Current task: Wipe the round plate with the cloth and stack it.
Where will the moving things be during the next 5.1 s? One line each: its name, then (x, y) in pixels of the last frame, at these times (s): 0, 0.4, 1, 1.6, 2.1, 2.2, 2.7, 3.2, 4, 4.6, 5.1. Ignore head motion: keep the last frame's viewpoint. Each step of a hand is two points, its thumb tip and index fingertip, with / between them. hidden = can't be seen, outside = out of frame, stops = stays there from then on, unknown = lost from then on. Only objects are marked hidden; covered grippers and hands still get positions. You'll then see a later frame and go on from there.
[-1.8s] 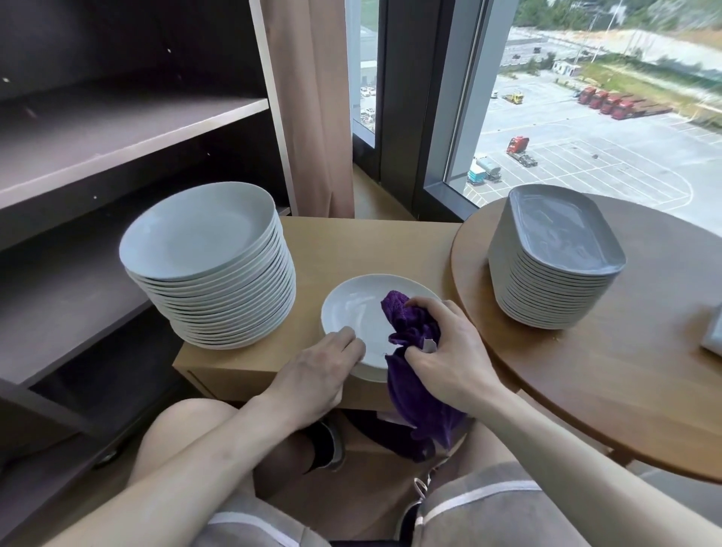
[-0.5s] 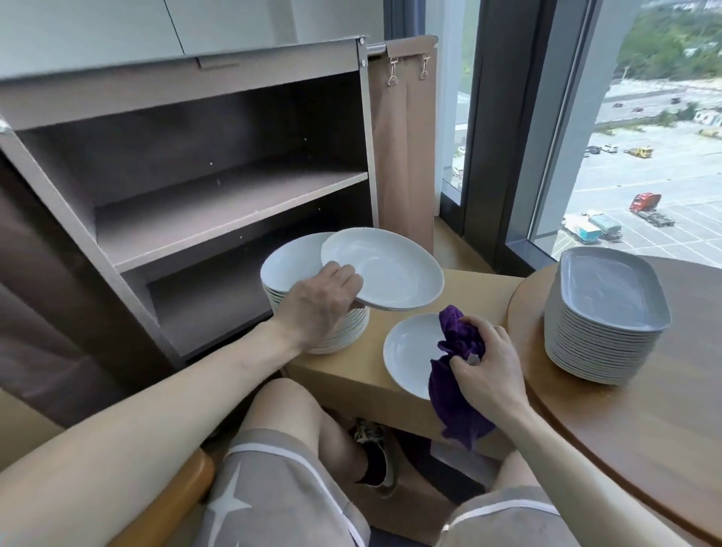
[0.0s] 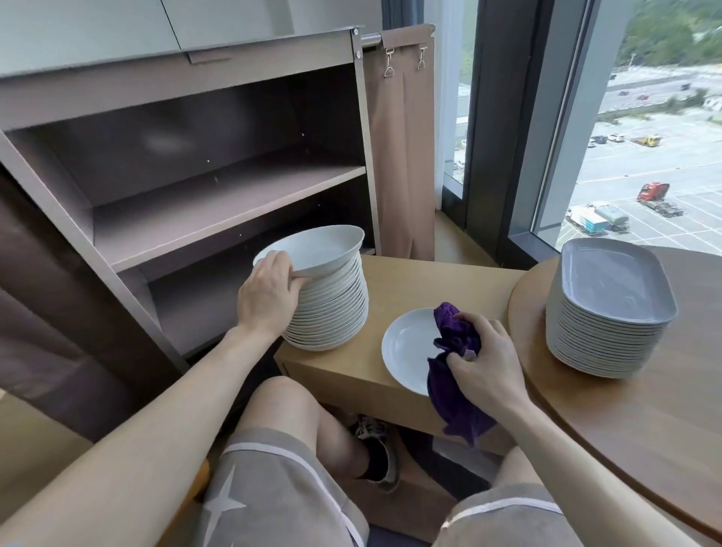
purple cloth: (453, 371) (446, 370) (444, 376) (469, 368) (463, 379) (466, 383) (433, 358) (427, 382) (427, 367) (422, 383) (414, 369)
left hand: (302, 275)/(285, 276) (297, 290)/(287, 288) (314, 310)/(304, 280) (385, 384)/(395, 360) (373, 375)/(386, 368) (371, 374)/(384, 368) (386, 376)/(386, 365) (394, 374)/(388, 350) (407, 379)/(389, 358) (408, 382)/(386, 353) (404, 384)/(388, 355)
right hand: (456, 355)/(453, 317) (447, 358)/(443, 318) (444, 364)/(440, 326) (463, 353)/(470, 322) (453, 364)/(456, 338) (448, 363)/(451, 343) (415, 329)/(426, 325) (396, 363)/(393, 350) (405, 339)/(409, 328) (414, 378)/(415, 339) (396, 361)/(410, 337)

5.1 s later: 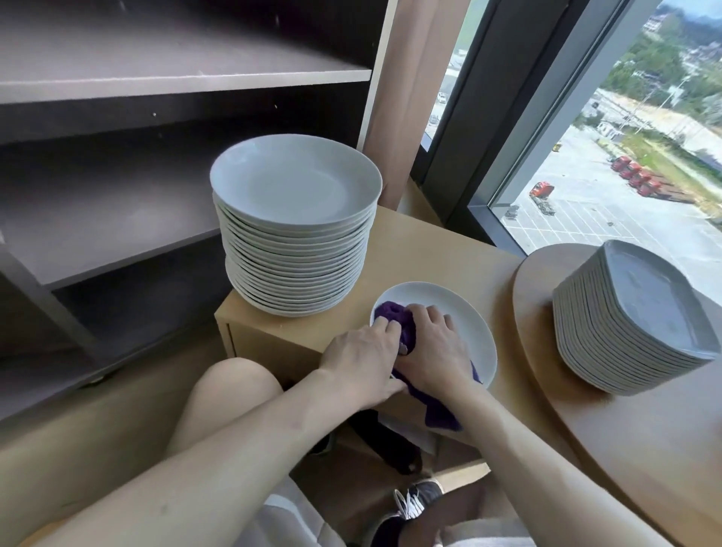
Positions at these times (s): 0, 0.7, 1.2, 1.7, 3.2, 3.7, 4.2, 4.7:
purple cloth: (410, 355) (440, 336) (425, 376) (403, 344) (409, 343) (434, 335) (423, 363) (440, 381)
left hand: (408, 380)/(389, 338) (413, 375)/(379, 345) (411, 385)/(389, 336) (405, 380)/(392, 323) (409, 376)/(390, 331) (414, 381)/(381, 346) (414, 379)/(385, 336) (409, 376)/(380, 344)
right hand: (390, 343)/(407, 314) (424, 316)/(431, 292) (414, 354)/(428, 335) (391, 319)/(409, 308) (395, 319)/(414, 311) (427, 308)/(447, 295) (424, 334)/(439, 328) (434, 345)/(449, 350)

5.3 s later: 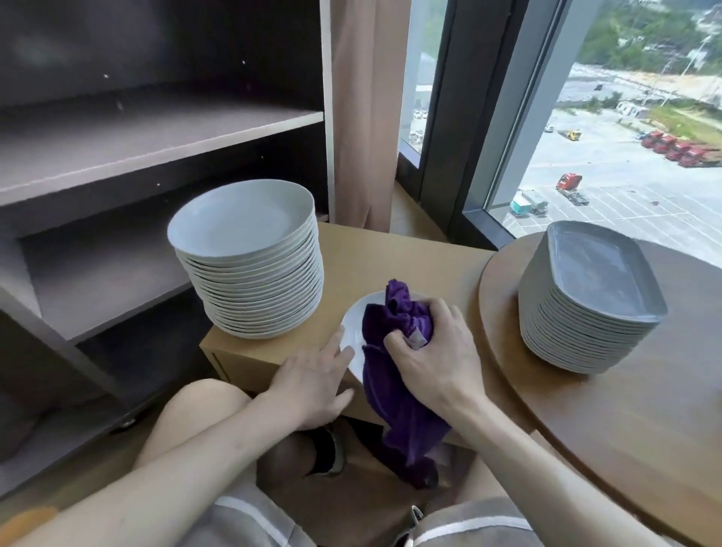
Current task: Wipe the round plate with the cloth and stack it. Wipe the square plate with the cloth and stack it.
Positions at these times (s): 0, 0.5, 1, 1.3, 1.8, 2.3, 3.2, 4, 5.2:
white round plate: (395, 341) (395, 341) (393, 315) (412, 265) (322, 92) (266, 167) (249, 202) (239, 209) (232, 212)
purple cloth: (397, 370) (438, 358) (445, 356) (444, 344) (449, 338) (443, 341) (443, 346) (436, 353) (516, 298)
left hand: (356, 386)/(351, 353) (361, 389)/(392, 364) (363, 328)/(371, 333) (373, 282)/(367, 300) (266, 138)/(283, 149) (233, 204)/(251, 202) (243, 234)/(246, 236) (232, 257)/(226, 252) (493, 243)/(506, 264)
right hand: (395, 332)/(406, 318) (433, 318)/(447, 311) (446, 310)/(461, 305) (441, 302)/(459, 296) (452, 291)/(467, 284) (445, 294)/(457, 285) (447, 301)/(455, 289) (432, 310)/(443, 296) (524, 245)/(534, 238)

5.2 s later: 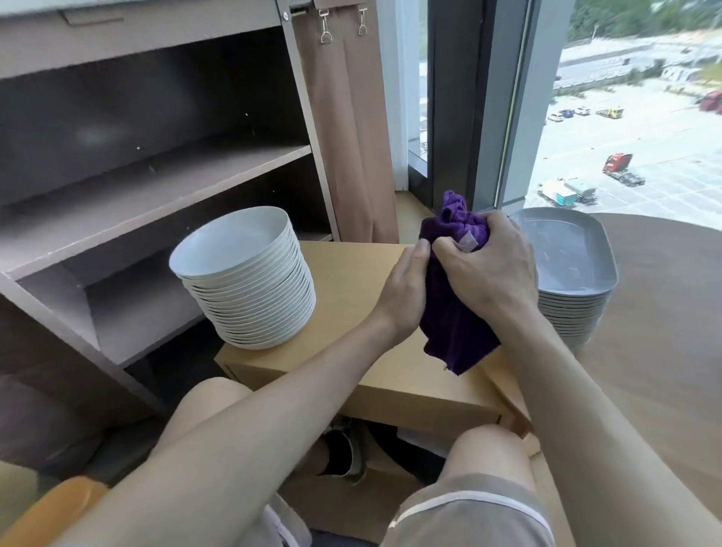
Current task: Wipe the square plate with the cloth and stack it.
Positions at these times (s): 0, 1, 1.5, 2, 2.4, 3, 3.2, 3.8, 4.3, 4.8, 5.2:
purple cloth: (452, 284) (634, 247) (626, 286) (619, 326) (598, 324) (551, 350) (506, 344) (431, 360) (419, 374) (441, 369) (459, 349)
stack of square plates: (566, 276) (566, 276) (558, 276) (510, 285) (514, 286) (453, 304) (409, 308) (366, 312) (363, 315) (362, 304) (370, 302)
left hand: (425, 238)/(449, 255) (544, 266)/(506, 293) (571, 281)/(535, 292) (482, 268)/(484, 285) (488, 267)/(492, 287) (403, 303)/(425, 304) (362, 313)/(383, 310) (311, 309)/(332, 306) (312, 298)/(332, 293) (317, 277)/(346, 277) (316, 281)/(342, 281)
right hand: (446, 236)/(464, 229) (638, 230)/(633, 224) unknown

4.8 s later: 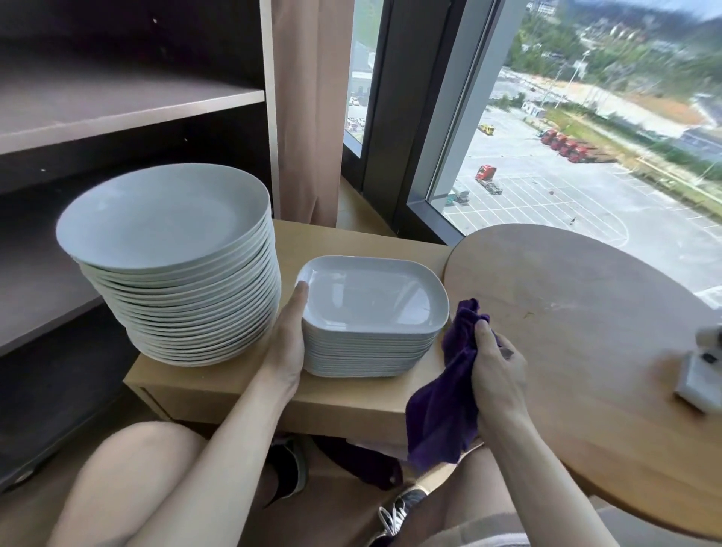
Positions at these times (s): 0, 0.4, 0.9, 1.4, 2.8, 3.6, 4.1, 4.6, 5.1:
white round plate: (164, 218) (164, 218) (164, 218) (186, 212) (267, 163) (259, 157) stops
purple cloth: (449, 389) (478, 370) (430, 326) (296, 375) (259, 392) (291, 402) (441, 366) (464, 314) (464, 330)
stack of square plates: (371, 316) (383, 315) (383, 315) (383, 315) (383, 315) (383, 315) (383, 315) (379, 314) (405, 335)
stack of round plates: (183, 267) (183, 267) (183, 267) (200, 266) (270, 210) (263, 207) stops
left hand: (307, 277)/(339, 277) (309, 282)/(332, 282) (221, 352)/(215, 349) (248, 341)/(139, 304) (290, 274)/(206, 228) (287, 267)/(207, 224) (326, 274)/(325, 249) (325, 295)/(325, 258) (352, 318)/(353, 277)
right hand: (478, 321)/(458, 337) (511, 300)/(489, 309) (445, 259)/(442, 257) (306, 295)/(298, 303) (282, 329)/(275, 329) (306, 326)/(294, 331) (466, 277)/(442, 288) (462, 234)/(468, 247) (440, 269)/(458, 272)

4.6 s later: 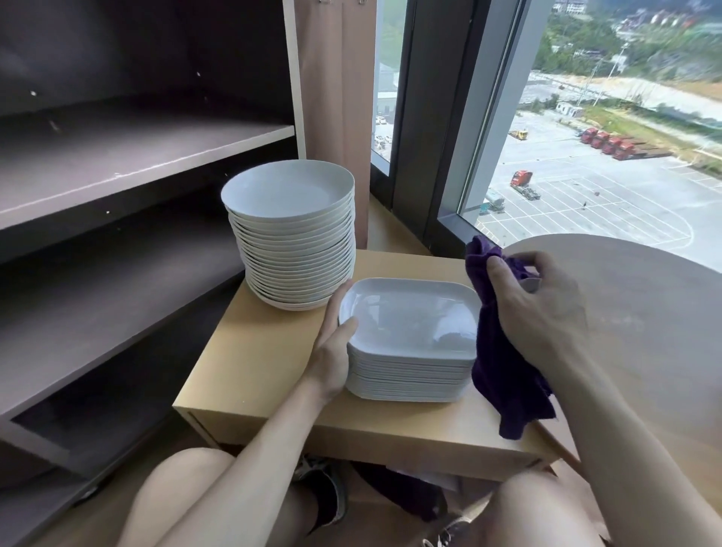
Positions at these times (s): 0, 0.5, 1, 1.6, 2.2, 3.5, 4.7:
purple cloth: (500, 337) (501, 353) (481, 353) (430, 363) (494, 358) (441, 345) (531, 329)
stack of square plates: (411, 338) (438, 360) (439, 361) (448, 365) (442, 362) stops
left hand: (355, 320)/(355, 283) (383, 342)/(383, 300) (390, 333)/(384, 298) (380, 325)/(383, 297) (373, 329)/(382, 299) (366, 307)/(385, 291) (385, 323)/(392, 291)
right hand: (492, 255)/(499, 267) (471, 291)/(492, 293) (452, 315)/(452, 300) (392, 349)/(377, 320) (483, 349)/(475, 326) (385, 349)/(374, 324) (461, 319)/(463, 306)

